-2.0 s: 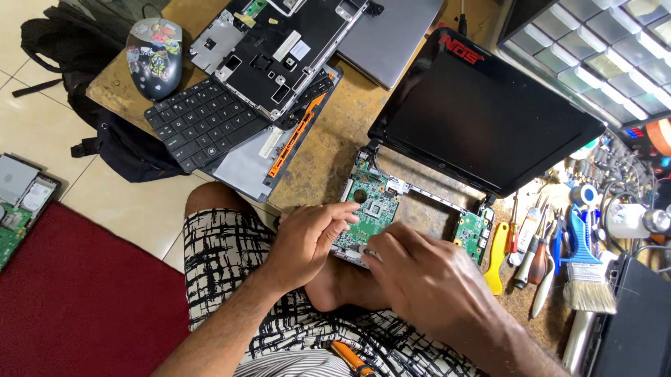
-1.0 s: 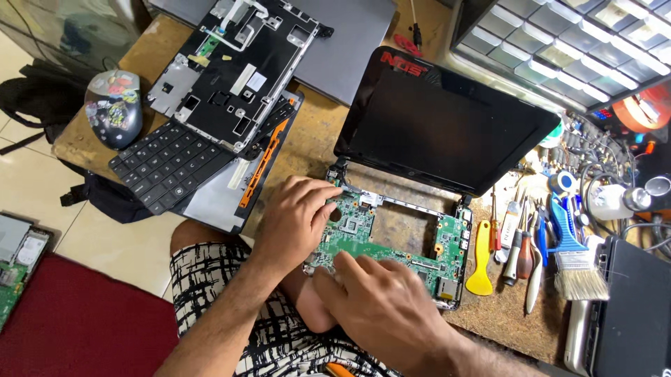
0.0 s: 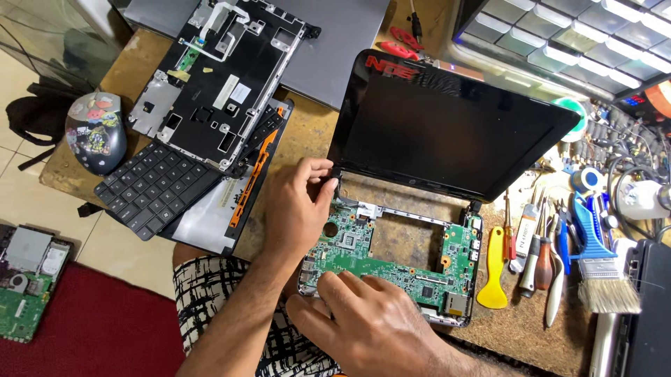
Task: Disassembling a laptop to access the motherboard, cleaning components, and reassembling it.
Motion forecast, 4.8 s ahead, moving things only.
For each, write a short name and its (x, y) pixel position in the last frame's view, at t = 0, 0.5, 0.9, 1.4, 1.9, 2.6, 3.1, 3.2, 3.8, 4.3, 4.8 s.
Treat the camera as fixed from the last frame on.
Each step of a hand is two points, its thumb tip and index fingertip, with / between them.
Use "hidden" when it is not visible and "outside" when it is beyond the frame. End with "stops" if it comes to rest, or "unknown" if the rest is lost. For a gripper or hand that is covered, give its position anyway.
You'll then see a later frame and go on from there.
silver precision screwdriver with black cap: hidden hidden hidden hidden (374, 216) (361, 219) (369, 200) (367, 202) (531, 334) (537, 346) (480, 316)
left hand: (335, 181)/(330, 166) (332, 177)/(329, 158) (328, 177)/(327, 150) (326, 201)/(327, 180) (323, 213)/(335, 199) (324, 211)/(336, 199) (336, 206)/(332, 197) (336, 207)/(330, 201) (341, 209)/(346, 200) (436, 296)/(456, 271) (437, 295)/(454, 270)
right hand: (306, 303)/(297, 294) (315, 309)/(304, 304) (329, 303)/(306, 286) (327, 312)/(313, 294) (358, 218)/(354, 204) (353, 211)/(349, 211) (355, 208)/(354, 204) (356, 210)/(354, 205) (434, 270)/(439, 249) (434, 298)/(457, 256) (453, 305)/(465, 271)

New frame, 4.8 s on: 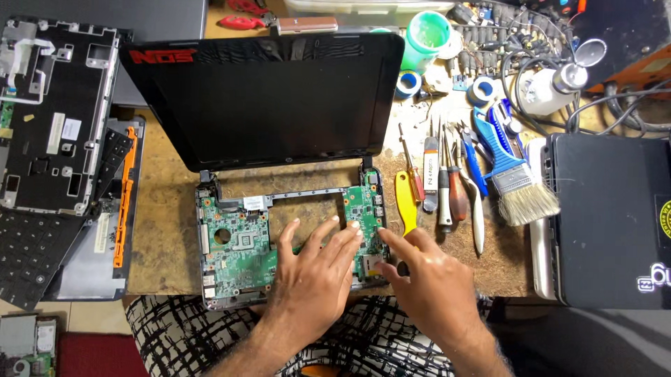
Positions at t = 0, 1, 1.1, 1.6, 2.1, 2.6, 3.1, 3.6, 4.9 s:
silver precision screwdriver with black cap: (405, 269) (409, 265) (411, 265) (405, 254) (406, 255) (404, 251) (414, 262) (415, 263) (417, 252)
left hand: (351, 264)/(359, 234) (356, 268)/(374, 235) stops
right hand: (376, 267)/(381, 229) (379, 257)/(388, 240) (381, 258)/(390, 245) (386, 244)/(395, 242) (384, 244)/(394, 242) (388, 238)/(392, 241) (387, 252)/(389, 237) (386, 254)/(391, 248) (382, 261)/(390, 243)

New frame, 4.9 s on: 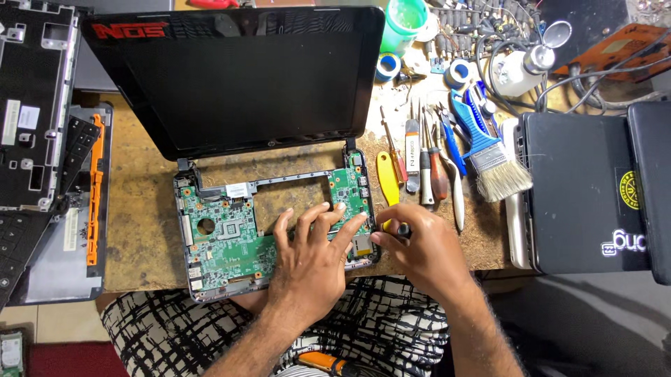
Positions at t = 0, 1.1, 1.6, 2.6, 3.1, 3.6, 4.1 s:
small black laptop with red NOS sticker: (270, 145) (284, 140) (284, 133) (278, 147) (270, 143) stops
laptop palmrest cover with metal plate and touchpad: (26, 109) (26, 109) (26, 109) outside (292, 228) stops
silver precision screwdriver with black cap: (404, 230) (388, 243) (390, 233) (380, 255) (409, 254) stops
left hand: (340, 248)/(361, 218) (108, 238)/(112, 220) (26, 225)/outside outside (152, 217)/(169, 222) (184, 229)/(169, 197) (180, 222)/(168, 193)
right hand: (370, 241)/(377, 224) (365, 246)/(367, 233) (365, 239)/(366, 230) (353, 256)/(357, 241) (380, 248)/(371, 243) (377, 239)/(370, 257) (375, 246)/(361, 253)

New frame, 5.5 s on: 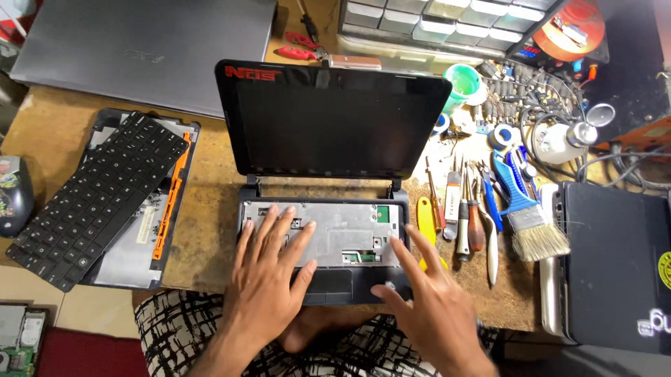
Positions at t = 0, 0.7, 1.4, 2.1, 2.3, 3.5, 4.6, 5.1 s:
silver precision screwdriver with black cap: hidden (386, 297) (402, 260) (381, 256) (381, 256) (348, 255) (353, 243) (384, 238)
left hand: (313, 262)/(313, 221) (304, 309)/(306, 279) (267, 266)/(253, 233) (142, 236)/(142, 243) (137, 237)/(134, 261) (278, 260)/(273, 256) (282, 262)/(276, 234) (337, 289)/(323, 240)
right hand: (374, 290)/(395, 239) (358, 294)/(362, 256) (455, 241)/(414, 267) (409, 254)/(388, 253) (407, 254)/(388, 252) (350, 264)/(359, 252) (353, 245)/(359, 241) (397, 242)/(400, 243)

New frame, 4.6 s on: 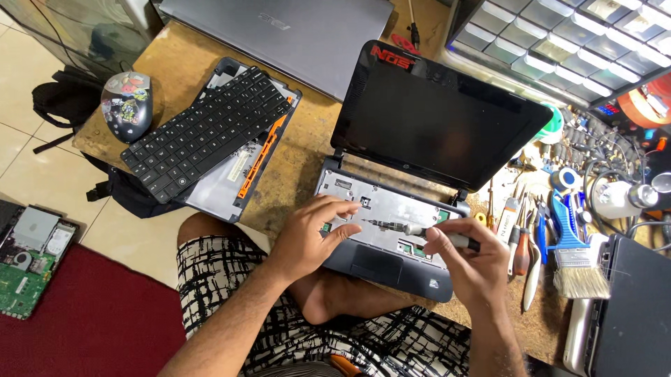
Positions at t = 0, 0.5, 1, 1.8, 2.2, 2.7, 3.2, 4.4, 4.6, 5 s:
silver precision screwdriver with black cap: (428, 232) (445, 239) (439, 210) (388, 190) (386, 190) hidden hidden hidden hidden (364, 180)
left hand: (360, 231)/(359, 206) (396, 270)/(393, 225) (407, 273)/(391, 213) (407, 275)/(390, 212) (408, 276)/(388, 215) (408, 276)/(386, 219) (408, 277)/(384, 224) (408, 276)/(380, 230) (407, 272)/(382, 226) (260, 181)/(258, 185)
right hand: (429, 234)/(432, 232) (459, 245)/(461, 247) (441, 208)/(450, 207) (379, 187)/(387, 190) (362, 190)/(385, 192) (360, 190)/(359, 168) (360, 187)/(364, 184) (343, 182)/(353, 176) (343, 181)/(354, 172) (360, 189)/(358, 169)

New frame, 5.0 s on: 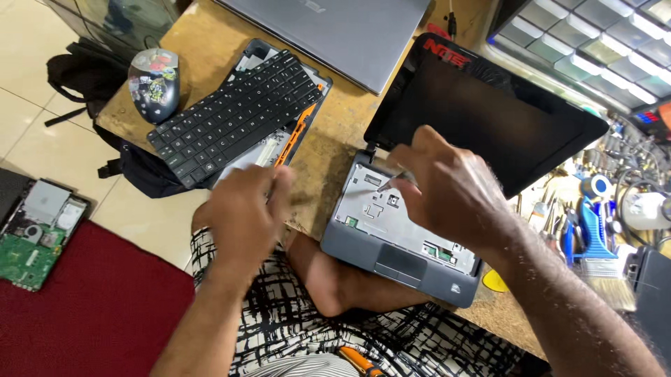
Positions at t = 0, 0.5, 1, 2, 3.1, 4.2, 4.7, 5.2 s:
silver precision screwdriver with black cap: (396, 178) (396, 179) (397, 181) (426, 188) (432, 190) (437, 182) (433, 183) (429, 183)
left hand: (288, 173)/(283, 176) (263, 165)/(274, 152) (263, 159)/(266, 164) (354, 184)/(358, 182) (360, 191)/(361, 194) (370, 195)/(374, 176) (366, 190)/(375, 176) (366, 190)/(378, 178)
right hand: (391, 187)/(390, 166) (386, 190)/(377, 154) (388, 194)/(378, 158) (417, 189)/(425, 182) (421, 193)/(434, 180) (441, 180)/(449, 167) (433, 181)/(438, 171) (431, 175)/(435, 163)

